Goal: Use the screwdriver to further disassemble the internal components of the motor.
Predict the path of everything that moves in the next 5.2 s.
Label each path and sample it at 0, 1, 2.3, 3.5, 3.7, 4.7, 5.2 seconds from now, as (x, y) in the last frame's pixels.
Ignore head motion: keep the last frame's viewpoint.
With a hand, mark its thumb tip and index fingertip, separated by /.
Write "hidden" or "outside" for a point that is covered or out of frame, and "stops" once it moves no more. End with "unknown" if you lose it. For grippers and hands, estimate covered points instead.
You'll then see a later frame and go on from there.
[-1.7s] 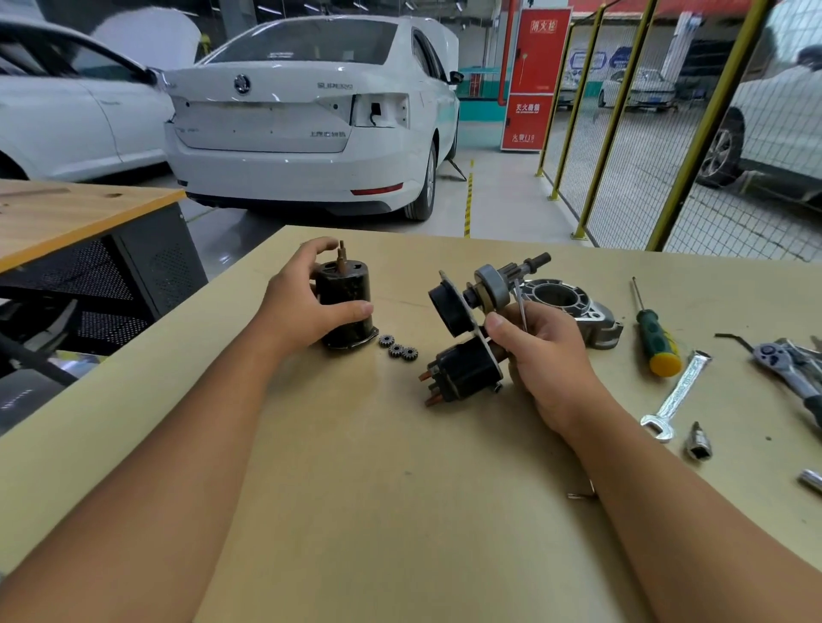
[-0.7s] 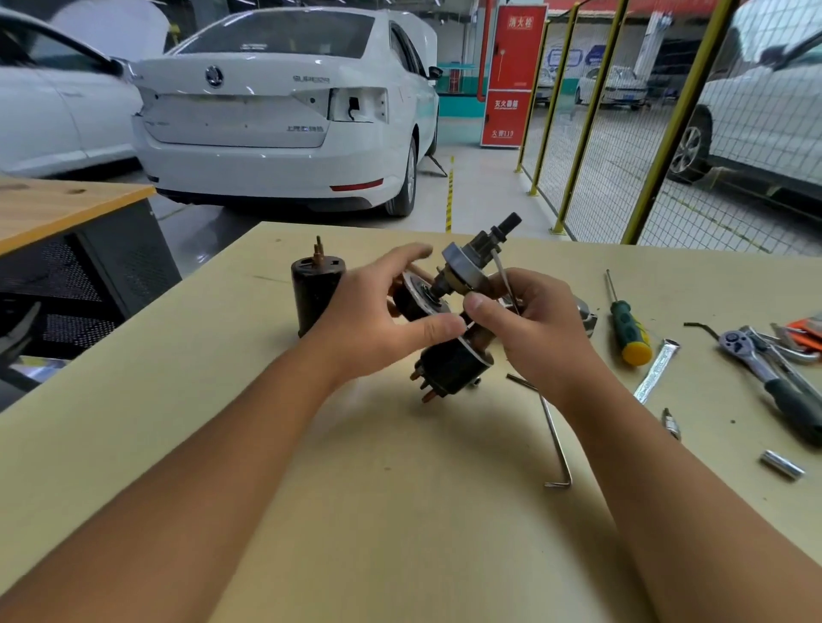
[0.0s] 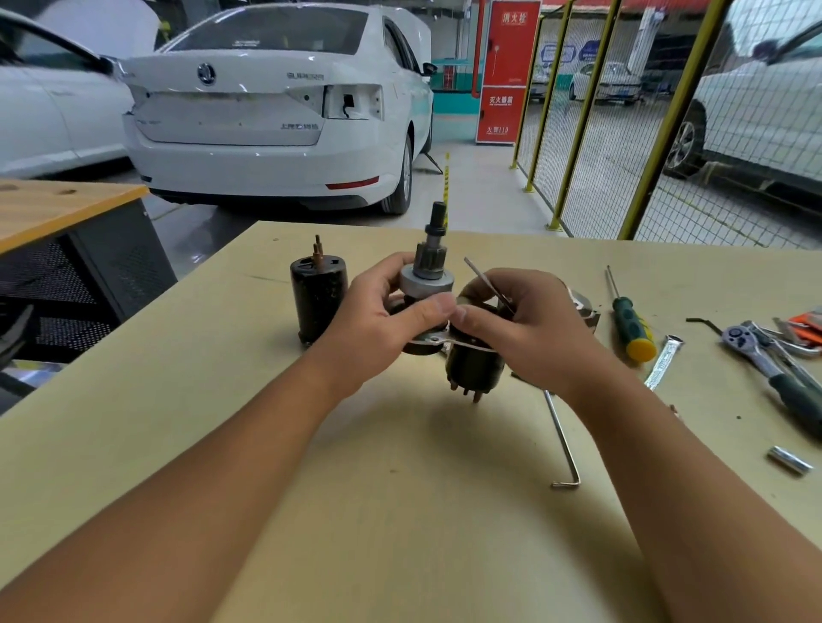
starter drive assembly with pinion shaft and black solenoid: (444, 328) (444, 332) (474, 331) (455, 341) (455, 340) (462, 342) (440, 343)
tan plastic fork lever: hidden (459, 307) hidden hidden (472, 306) (508, 260) (497, 276)
copper-coloured solenoid plunger: hidden hidden hidden hidden (499, 336) (547, 308) (533, 321)
silver L-shaped hex key: (489, 285) (478, 319) hidden (481, 298) (489, 283) (545, 236) (530, 262)
left hand: (446, 300)/(444, 277) (444, 321)/(444, 281) (479, 321)/(483, 271) (468, 354)/(458, 280) (468, 354)/(462, 289) (455, 381)/(454, 288) (422, 376)/(431, 287)
right hand: (451, 308)/(458, 310) (485, 317)/(485, 324) (506, 312)/(505, 316) (461, 311)/(467, 310) (468, 300)/(470, 302) (529, 253)/(523, 265) (511, 267)/(512, 284)

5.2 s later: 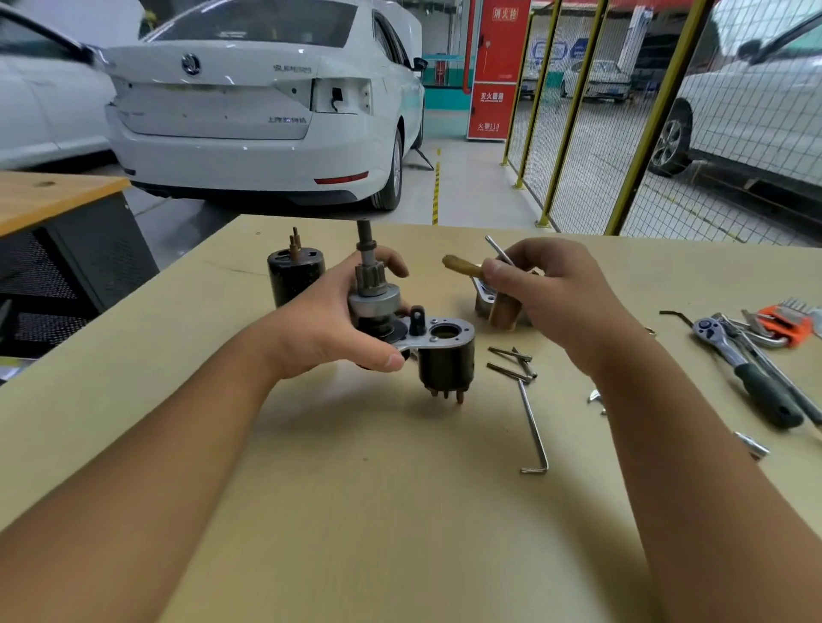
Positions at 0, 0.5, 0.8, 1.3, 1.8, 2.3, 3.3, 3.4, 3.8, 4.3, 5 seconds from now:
starter drive assembly with pinion shaft and black solenoid: (408, 333) (400, 357) (398, 371) (364, 396) (364, 396) (364, 396) (364, 396) (364, 396) (364, 396) (357, 393) (361, 386)
tan plastic fork lever: (467, 267) (451, 285) (455, 282) (455, 282) (416, 253) (430, 264) (443, 348) (439, 355) stops
copper-coloured solenoid plunger: (505, 312) (489, 329) (488, 328) (480, 327) (422, 305) (406, 308) (389, 347) (393, 350) (389, 349) (389, 349) hidden
silver L-shaped hex key: (502, 254) (483, 275) (484, 276) (472, 275) hidden hidden (476, 295) (481, 292) (491, 302) (449, 293) (402, 349)
left hand: (394, 366)/(405, 279) (379, 383)/(408, 325) (371, 351)/(392, 306) (345, 295)/(367, 292) (440, 328)/(434, 310) (431, 313)/(409, 328) (393, 342)/(395, 328) (402, 333)/(399, 324) (342, 365)/(371, 326) (323, 410)/(364, 343) (313, 372)/(336, 336)
right hand: (484, 260)/(485, 276) (470, 276)/(473, 288) (472, 275)/(474, 284) (466, 277)/(471, 286) (443, 267)/(430, 275) (428, 263)/(430, 283) (476, 302)/(474, 285) (484, 302)/(479, 279) (469, 308)/(470, 292) (428, 297)/(429, 303) (356, 366)/(365, 321)

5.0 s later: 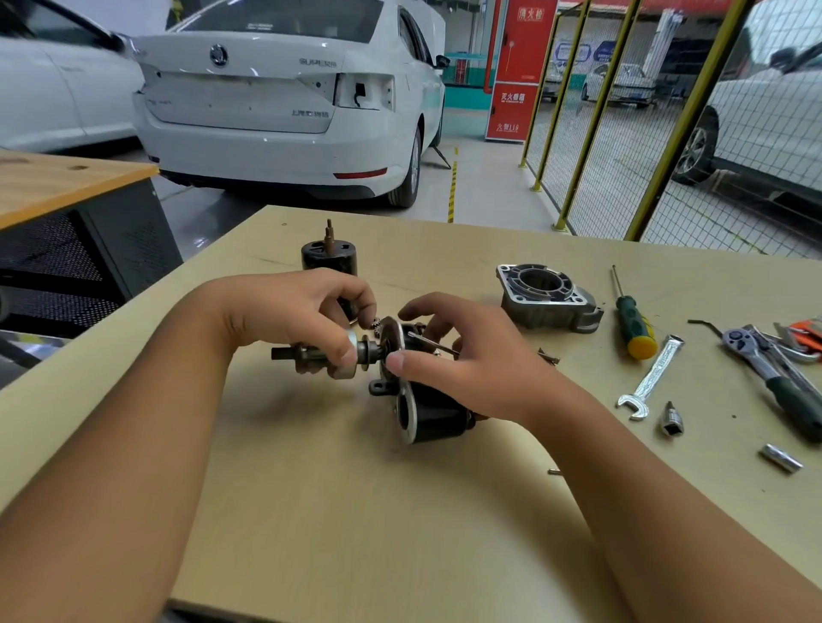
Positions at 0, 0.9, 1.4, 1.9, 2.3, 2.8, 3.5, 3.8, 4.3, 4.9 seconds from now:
starter drive assembly with pinion shaft and black solenoid: (396, 378) (462, 349) (451, 360) (461, 358) (471, 352) (468, 346) (454, 353) (433, 375) (411, 362) (411, 352)
silver L-shaped hex key: (435, 344) (490, 296) (498, 293) (505, 290) (503, 318) (528, 301) (518, 305) (518, 303) (507, 339) (478, 382)
left hand: (346, 362)/(367, 328) (426, 278)/(437, 275) (428, 405)/(474, 310) (462, 388)/(473, 342) (493, 364)/(478, 343) (484, 352)/(466, 322) (455, 337)/(458, 309) (440, 354)/(459, 335) (429, 329)/(448, 314) (399, 425)/(427, 309)
right hand: (392, 358)/(399, 314) (458, 323)/(427, 317) (449, 329)/(417, 314) (489, 265)/(485, 300) (483, 346)/(486, 355) (527, 302)/(507, 283) (499, 312)/(497, 299) (496, 319)/(508, 296) (499, 347)/(512, 323) (484, 379)/(474, 376)

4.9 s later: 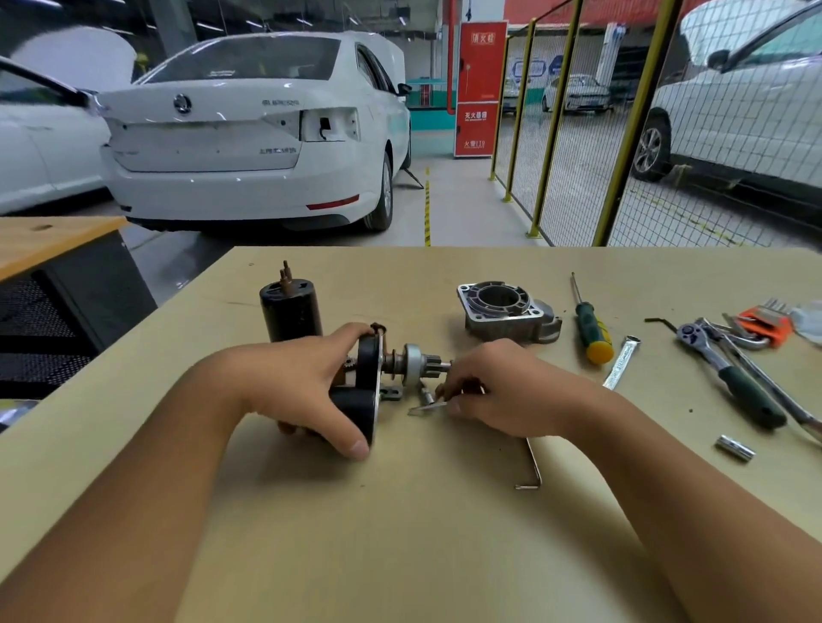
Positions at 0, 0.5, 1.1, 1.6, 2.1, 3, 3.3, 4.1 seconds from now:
starter drive assembly with pinion shaft and black solenoid: (367, 384) (381, 377) (374, 373) stops
silver L-shaped hex key: (443, 405) (420, 393) (403, 385) (398, 378) (397, 381) stops
left hand: (362, 458)/(387, 338) (400, 391)/(395, 313) (378, 380)/(385, 327) (371, 369)/(374, 330) (370, 370)/(379, 330) (371, 374)/(383, 329) (376, 373)/(385, 328) (373, 361)/(378, 320)
right hand: (448, 401)/(439, 398) (428, 392)/(426, 398) (413, 383)/(418, 392) (409, 375)/(411, 386) (408, 386)/(409, 388) (407, 396)/(405, 393) (407, 398)/(411, 393) (405, 381)/(415, 407)

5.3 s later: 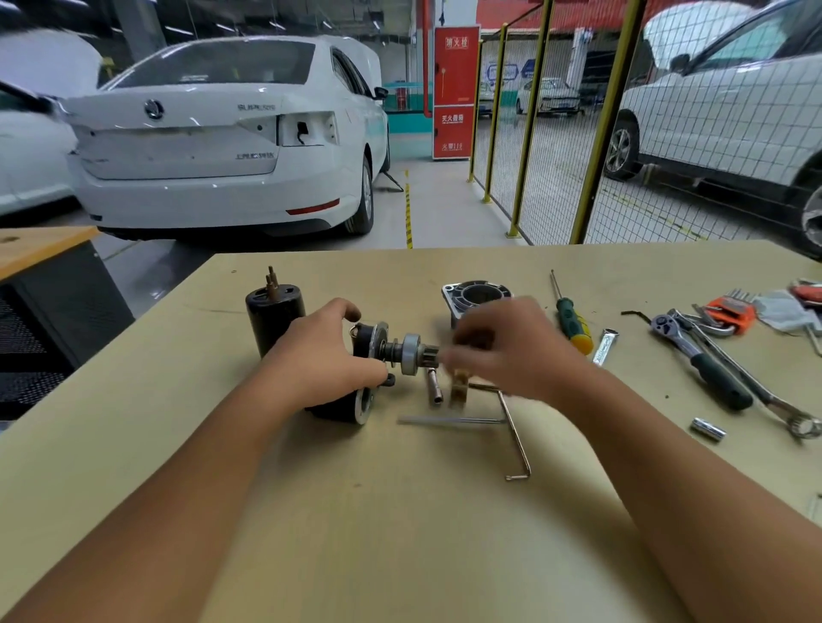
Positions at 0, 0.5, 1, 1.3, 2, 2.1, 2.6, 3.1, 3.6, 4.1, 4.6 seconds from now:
green and yellow screwdriver: (568, 316) (577, 301) (496, 334) (516, 355) (507, 368) (506, 369) (507, 362) (504, 358) (516, 345) (513, 351) (505, 356)
left hand: (380, 371)/(363, 316) (393, 362)/(372, 300) (372, 371)/(363, 343) (373, 379)/(376, 358) (368, 378)/(377, 361) (369, 374)/(374, 360) (372, 363)/(369, 360) stops
right hand: (438, 353)/(456, 352) (580, 307)/(597, 318) (521, 346)/(524, 345) (548, 356)/(543, 359) (535, 370)/(532, 372) (534, 370)/(529, 371) (535, 362)/(533, 369) (534, 381)/(527, 360) (548, 351)/(537, 349) (540, 355)/(537, 355) (533, 359)/(529, 357)

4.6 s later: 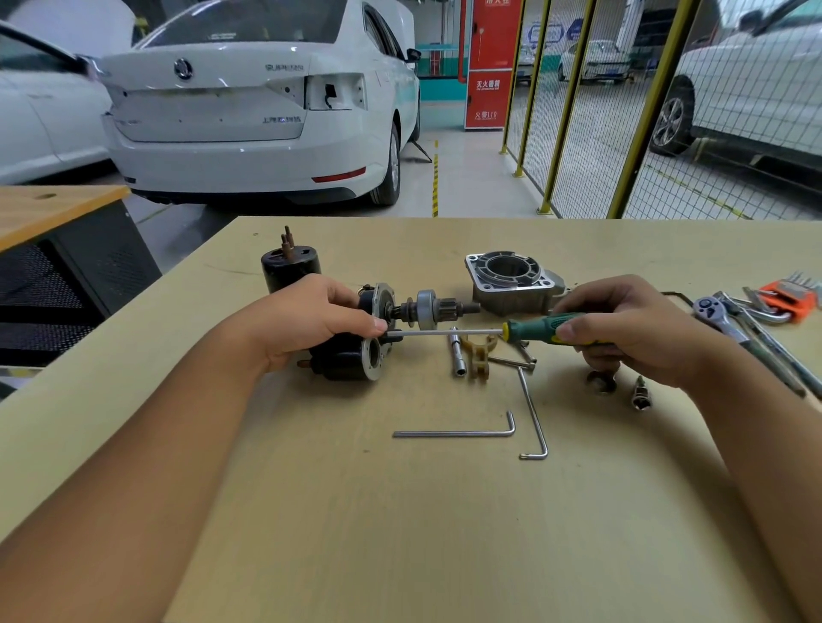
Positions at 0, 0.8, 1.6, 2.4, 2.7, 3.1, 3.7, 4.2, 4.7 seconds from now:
green and yellow screwdriver: (529, 330) (527, 315) (531, 322) (530, 317) (530, 316) (532, 311) (531, 313) stops
left hand: (386, 332)/(383, 327) (390, 329)/(385, 327) (368, 365)/(356, 337) (362, 374)/(363, 342) (360, 375)/(362, 341) (360, 375)/(361, 340) (381, 329)/(364, 351) (376, 320)/(353, 355) (359, 356)/(356, 340)
right hand: (559, 335)/(555, 332) (565, 296)/(550, 276) (563, 279)/(563, 307) (560, 297)/(562, 304) (562, 302)/(555, 298) (578, 322)/(563, 290) (573, 293)/(554, 288) (562, 295)/(550, 296) (563, 301)/(553, 294)

